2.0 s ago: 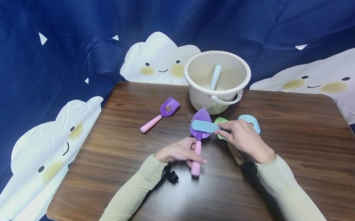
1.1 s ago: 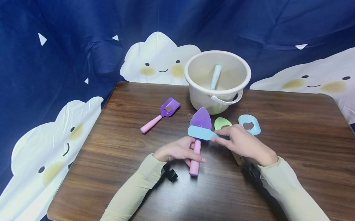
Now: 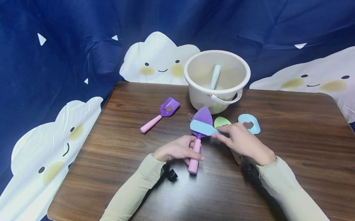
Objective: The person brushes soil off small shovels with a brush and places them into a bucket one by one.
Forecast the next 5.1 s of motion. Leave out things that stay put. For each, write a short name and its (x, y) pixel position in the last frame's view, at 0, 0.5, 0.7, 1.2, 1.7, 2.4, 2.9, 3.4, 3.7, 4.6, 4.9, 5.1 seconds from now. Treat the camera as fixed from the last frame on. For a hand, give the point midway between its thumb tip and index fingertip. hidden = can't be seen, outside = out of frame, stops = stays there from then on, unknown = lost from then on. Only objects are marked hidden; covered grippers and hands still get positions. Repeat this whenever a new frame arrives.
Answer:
light blue brush: (207, 130) (215, 116) (220, 115) (230, 113) (225, 119) (213, 128) (209, 132) (212, 130) (213, 123) (217, 120) (208, 129) (207, 132)
pointed purple shovel with pink handle: (198, 139) (198, 140) (197, 139) (195, 132) (198, 132) (201, 139) (200, 139) (199, 137) (200, 137) (203, 143) stops
left hand: (206, 154) (205, 155) (204, 154) (197, 144) (203, 141) (210, 150) (210, 151) (208, 149) (207, 151) (211, 156) stops
right hand: (218, 135) (225, 124) (229, 124) (239, 120) (235, 125) (225, 132) (221, 139) (223, 133) (224, 127) (227, 123) (219, 135) (219, 137)

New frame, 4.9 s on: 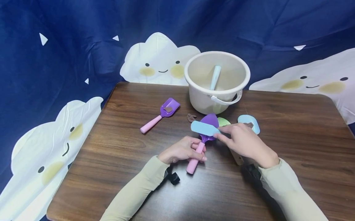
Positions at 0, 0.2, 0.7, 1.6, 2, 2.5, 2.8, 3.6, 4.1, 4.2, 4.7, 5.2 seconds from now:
light blue brush: (208, 130) (207, 132) (222, 118) (214, 133) (218, 122) (223, 115) (209, 127) (223, 115) (214, 128) (213, 131) (218, 123) (218, 116)
left hand: (210, 156) (209, 156) (209, 160) (205, 152) (205, 154) (206, 157) (208, 157) (208, 158) (205, 151) (205, 150) (206, 153) (208, 156)
right hand: (219, 135) (219, 137) (231, 125) (226, 134) (228, 129) (231, 121) (221, 134) (234, 120) (226, 131) (224, 133) (228, 128) (227, 123)

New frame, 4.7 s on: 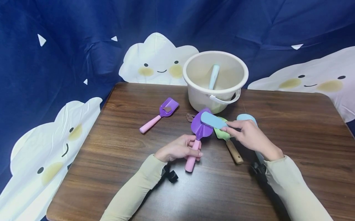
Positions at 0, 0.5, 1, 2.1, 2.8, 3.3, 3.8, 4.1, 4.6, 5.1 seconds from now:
light blue brush: (217, 122) (217, 115) (207, 127) (212, 132) (223, 116) (208, 127) (218, 118) (219, 119) (213, 127) (229, 116)
right hand: (226, 127) (225, 122) (218, 130) (224, 133) (232, 122) (220, 133) (229, 131) (231, 131) (225, 131) (237, 125)

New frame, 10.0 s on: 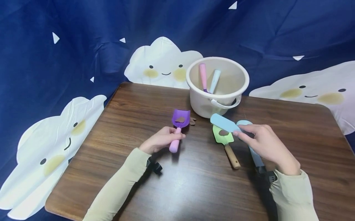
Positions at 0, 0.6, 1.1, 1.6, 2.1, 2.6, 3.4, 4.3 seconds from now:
light blue brush: (226, 125) (219, 126) (213, 128) (208, 129) (210, 123) (212, 118) (208, 130) (207, 134)
square purple shovel with pink handle: (179, 129) (196, 137) (200, 138) (199, 138) (199, 140) stops
left hand: (187, 138) (204, 150) (209, 150) (207, 151) (207, 153) (207, 154) stops
right hand: (238, 132) (230, 132) (224, 131) (219, 132) (219, 127) (223, 122) (219, 132) (218, 135)

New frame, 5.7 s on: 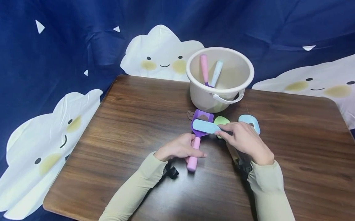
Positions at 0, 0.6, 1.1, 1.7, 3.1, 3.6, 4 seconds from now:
light blue brush: (209, 127) (214, 119) (215, 119) (207, 130) (209, 129) (209, 126) (216, 118)
left hand: (205, 152) (207, 157) (206, 155) (209, 155) (210, 152) (209, 151) (211, 157)
right hand: (220, 130) (224, 123) (225, 125) (218, 132) (219, 133) (220, 128) (227, 121)

